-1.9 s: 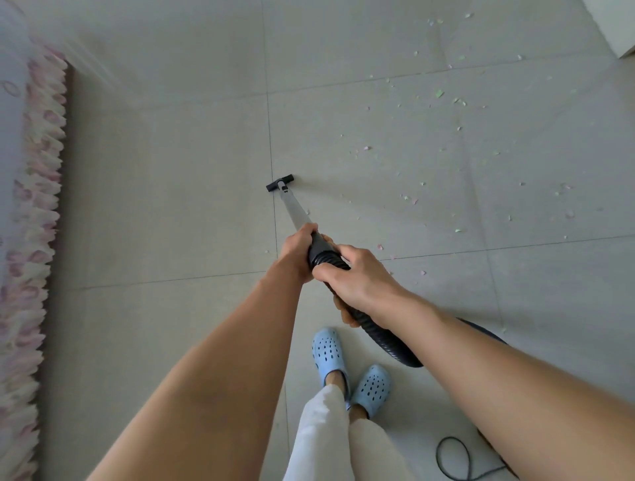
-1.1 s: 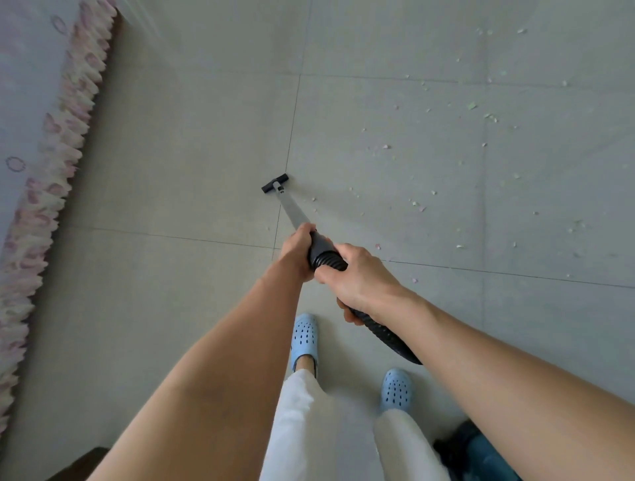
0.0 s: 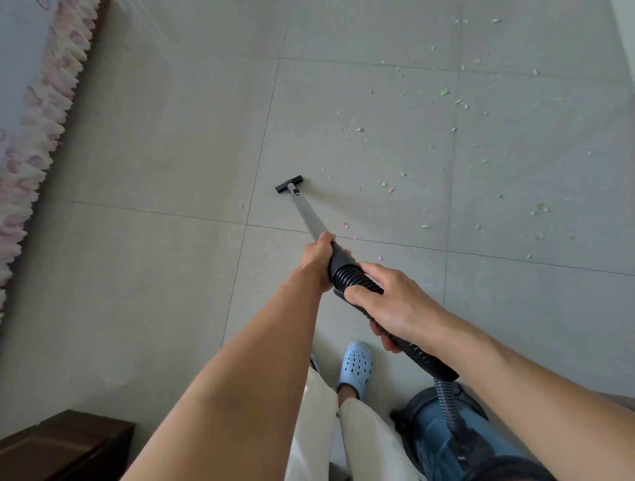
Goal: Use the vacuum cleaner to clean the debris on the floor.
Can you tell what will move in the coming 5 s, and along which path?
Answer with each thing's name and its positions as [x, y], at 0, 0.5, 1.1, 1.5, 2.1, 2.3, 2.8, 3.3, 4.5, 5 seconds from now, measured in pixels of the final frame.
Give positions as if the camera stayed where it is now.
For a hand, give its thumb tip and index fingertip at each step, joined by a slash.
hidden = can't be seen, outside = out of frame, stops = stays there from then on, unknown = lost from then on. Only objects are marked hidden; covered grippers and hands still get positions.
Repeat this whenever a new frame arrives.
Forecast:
vacuum wand with black nozzle and ribbed hose: [339, 260] [340, 285] [322, 302] [258, 266] [245, 316] [257, 329] [325, 308] [337, 216] [406, 303] [430, 357]
left hand: [337, 242]/[338, 249] [340, 261]/[343, 269] [323, 275]/[327, 283] [261, 245]/[266, 253] [249, 289]/[255, 296] [260, 301]/[265, 309] [323, 284]/[324, 291] [337, 203]/[336, 209] [401, 279]/[404, 287] [422, 323]/[423, 332]
right hand: [351, 288]/[345, 274] [352, 320]/[343, 304] [330, 342]/[321, 326] [256, 293]/[253, 288] [241, 350]/[238, 342] [258, 367]/[251, 352] [337, 348]/[326, 315] [343, 236]/[342, 220] [423, 344]/[416, 324] [460, 417]/[446, 392]

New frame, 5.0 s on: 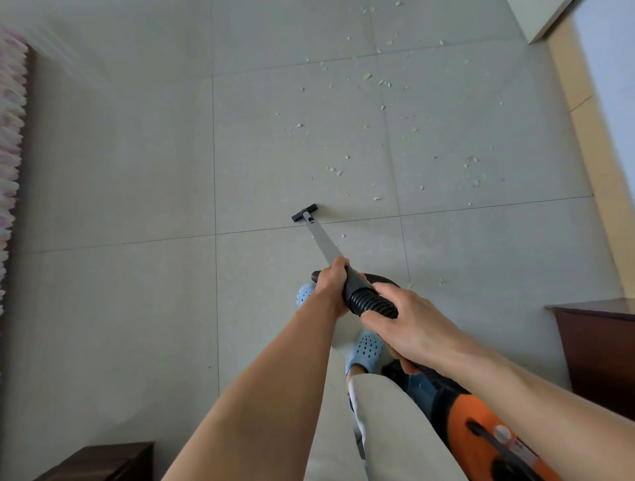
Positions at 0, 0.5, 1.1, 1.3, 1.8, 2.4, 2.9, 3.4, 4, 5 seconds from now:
vacuum wand with black nozzle and ribbed hose: [354, 286] [378, 308] [415, 337] [417, 338] [410, 344] [416, 348] [469, 342] [487, 326] [400, 328] [331, 313]
left hand: [353, 266]/[355, 273] [376, 286]/[378, 293] [412, 311]/[413, 317] [413, 314]/[415, 323] [407, 320]/[410, 328] [413, 327]/[413, 337] [468, 322]/[467, 334] [494, 317]/[481, 321] [416, 329]/[407, 332] [352, 314]/[343, 315]
right hand: [367, 313]/[360, 302] [393, 342]/[388, 311] [438, 383]/[433, 362] [440, 386]/[435, 368] [433, 389]/[427, 373] [437, 389]/[433, 371] [488, 390]/[483, 369] [492, 328]/[487, 335] [390, 331]/[389, 334] [310, 314]/[314, 318]

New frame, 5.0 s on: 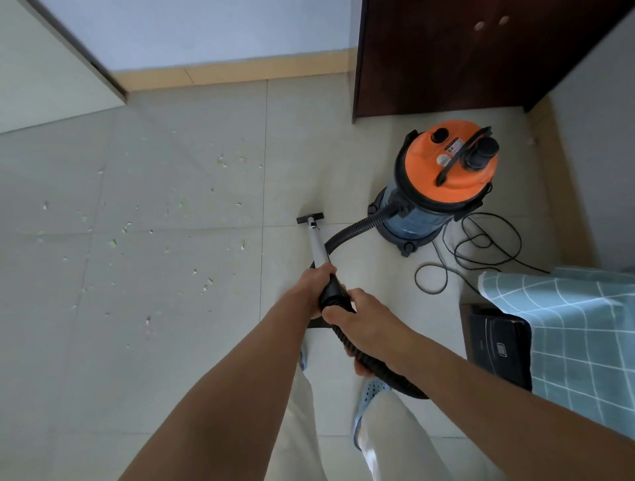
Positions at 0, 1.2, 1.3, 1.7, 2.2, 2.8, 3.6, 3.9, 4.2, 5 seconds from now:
vacuum wand with black nozzle and ribbed hose: [332, 292] [188, 106] [185, 104] [179, 109] [186, 134] [188, 185] [187, 203] [191, 177] [191, 175] [168, 262]
left hand: [337, 273]/[338, 282] [204, 103]/[201, 105] [201, 102]/[198, 104] [197, 108]/[194, 110] [204, 132]/[202, 134] [208, 179]/[207, 181] [209, 196]/[209, 199] [212, 174]/[210, 177] [213, 173]/[211, 175] [194, 251]/[195, 254]
right hand: [328, 311]/[335, 308] [177, 118]/[180, 115] [175, 115]/[178, 112] [167, 120]/[169, 116] [173, 143]/[177, 139] [173, 197]/[180, 191] [171, 218]/[174, 210] [176, 190]/[182, 183] [173, 185]/[181, 181] [147, 288]/[153, 278]

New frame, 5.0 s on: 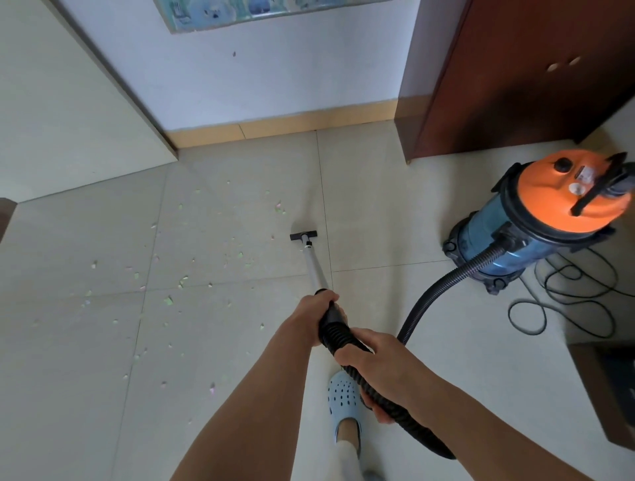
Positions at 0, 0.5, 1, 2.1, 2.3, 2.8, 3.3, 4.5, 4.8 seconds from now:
vacuum wand with black nozzle and ribbed hose: [330, 317] [326, 413] outside outside outside outside outside outside outside
left hand: [341, 302]/[339, 306] [337, 383]/[335, 389] [324, 451]/[322, 461] outside outside outside outside outside outside
right hand: [343, 351]/[335, 338] outside/[328, 453] outside outside outside outside outside outside outside

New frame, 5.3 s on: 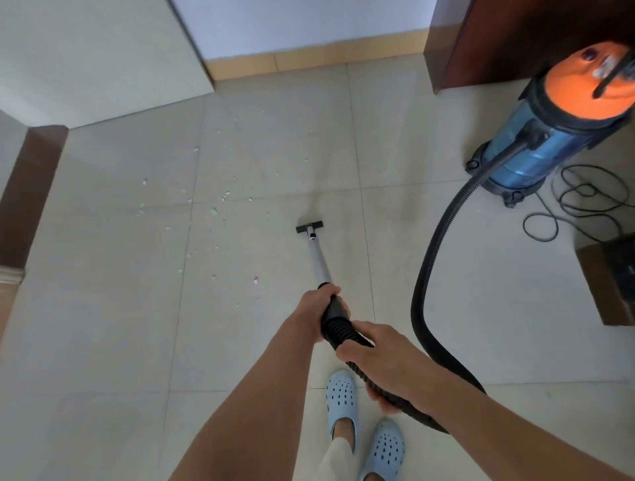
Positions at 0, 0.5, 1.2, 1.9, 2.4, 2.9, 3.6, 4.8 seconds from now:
vacuum wand with black nozzle and ribbed hose: [333, 311] [306, 352] [274, 363] [314, 415] [296, 415] [231, 364] [167, 288] [277, 293]
left hand: [343, 295]/[342, 301] [315, 330]/[315, 338] [283, 339]/[284, 344] [315, 383]/[317, 389] [297, 385]/[300, 390] [239, 341]/[242, 346] [178, 273]/[180, 277] [274, 277]/[279, 280]
right hand: [341, 349]/[336, 335] [307, 395]/[309, 365] [274, 399]/[268, 374] [327, 467]/[312, 434] [310, 465]/[289, 437] [226, 400]/[213, 372] [160, 301]/[158, 272] [289, 307]/[271, 280]

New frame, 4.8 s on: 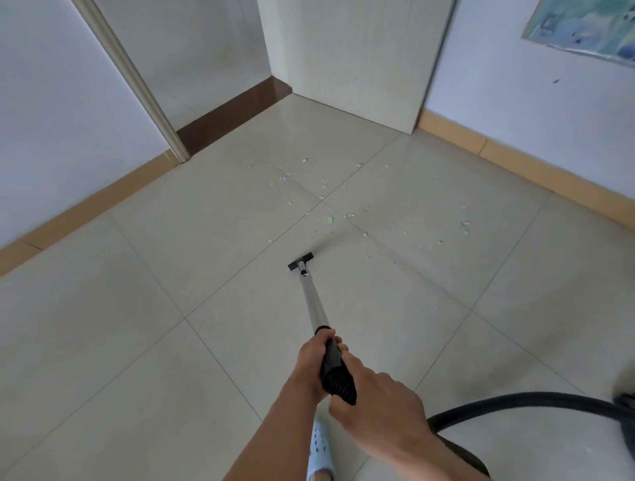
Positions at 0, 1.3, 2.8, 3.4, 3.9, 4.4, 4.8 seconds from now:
vacuum wand with black nozzle and ribbed hose: [331, 356] [278, 211] [262, 114] [297, 127] [313, 137] [302, 117] [304, 116]
left hand: [340, 334]/[342, 343] [288, 210]/[287, 211] [270, 120]/[268, 118] [304, 132]/[302, 131] [320, 142]/[318, 143] [307, 122]/[304, 122] [310, 122]/[308, 122]
right hand: [335, 388]/[338, 342] [275, 216]/[275, 201] [263, 111]/[266, 107] [301, 125]/[298, 119] [319, 136]/[314, 131] [307, 112]/[303, 111] [310, 111]/[308, 108]

